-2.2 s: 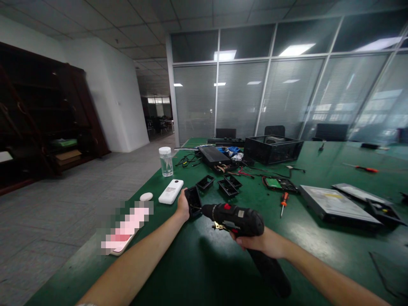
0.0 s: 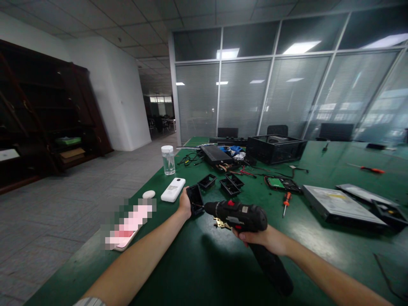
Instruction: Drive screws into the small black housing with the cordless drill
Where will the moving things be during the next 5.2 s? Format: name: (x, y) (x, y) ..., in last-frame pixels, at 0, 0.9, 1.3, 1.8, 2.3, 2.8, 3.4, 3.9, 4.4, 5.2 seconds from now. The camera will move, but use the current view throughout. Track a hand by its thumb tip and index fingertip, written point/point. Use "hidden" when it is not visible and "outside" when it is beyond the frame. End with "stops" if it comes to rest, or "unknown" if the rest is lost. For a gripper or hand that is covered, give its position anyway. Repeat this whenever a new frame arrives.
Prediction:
right hand: (239, 239)/(234, 234) (239, 238)/(234, 235) (239, 239)/(235, 236) (238, 240)/(235, 236) (238, 240)/(238, 239) (238, 242)/(237, 240) (238, 240)/(238, 240) (238, 240)/(235, 237) (237, 242)/(235, 239) (238, 244)/(237, 242)

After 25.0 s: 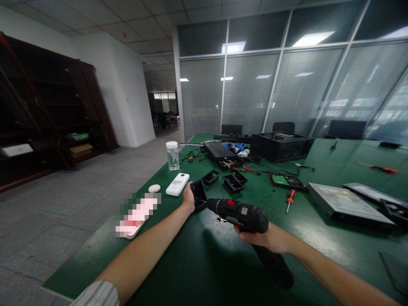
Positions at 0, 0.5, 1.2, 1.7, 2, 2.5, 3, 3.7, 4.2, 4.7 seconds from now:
right hand: (240, 238)/(241, 238) (240, 237)/(240, 236) (241, 232)/(239, 232) (241, 235)/(234, 230) (240, 234)/(233, 222) (242, 230)/(235, 224) (238, 233)/(236, 230) (238, 230)/(238, 231) (237, 234)/(236, 231) (237, 234)/(237, 234)

